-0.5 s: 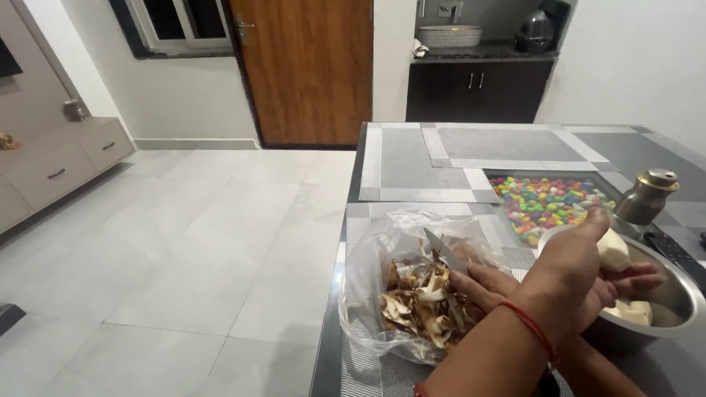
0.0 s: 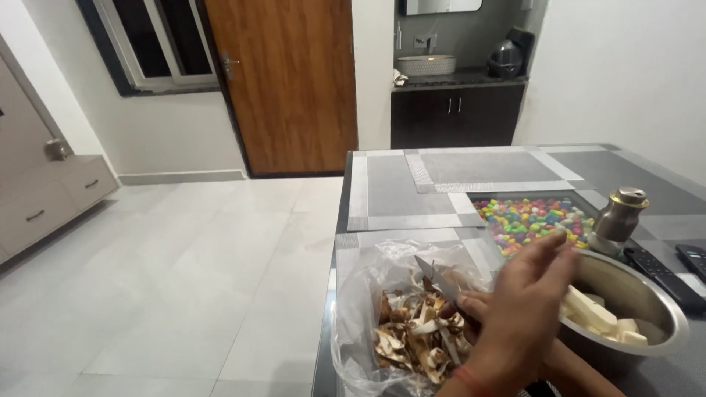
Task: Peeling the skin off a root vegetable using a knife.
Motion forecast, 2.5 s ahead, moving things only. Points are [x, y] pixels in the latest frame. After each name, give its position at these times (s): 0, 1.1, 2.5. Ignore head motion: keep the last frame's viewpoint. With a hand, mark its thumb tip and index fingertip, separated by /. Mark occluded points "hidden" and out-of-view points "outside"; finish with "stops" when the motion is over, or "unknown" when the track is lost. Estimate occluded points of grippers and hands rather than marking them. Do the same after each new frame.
small kitchen knife: [443, 283] [435, 275] [423, 284]
left hand: [566, 253]/[560, 240] [422, 266]/[423, 267] [409, 289]/[417, 275]
right hand: [470, 305]/[463, 296] [458, 290]/[457, 306] [469, 280]/[449, 288]

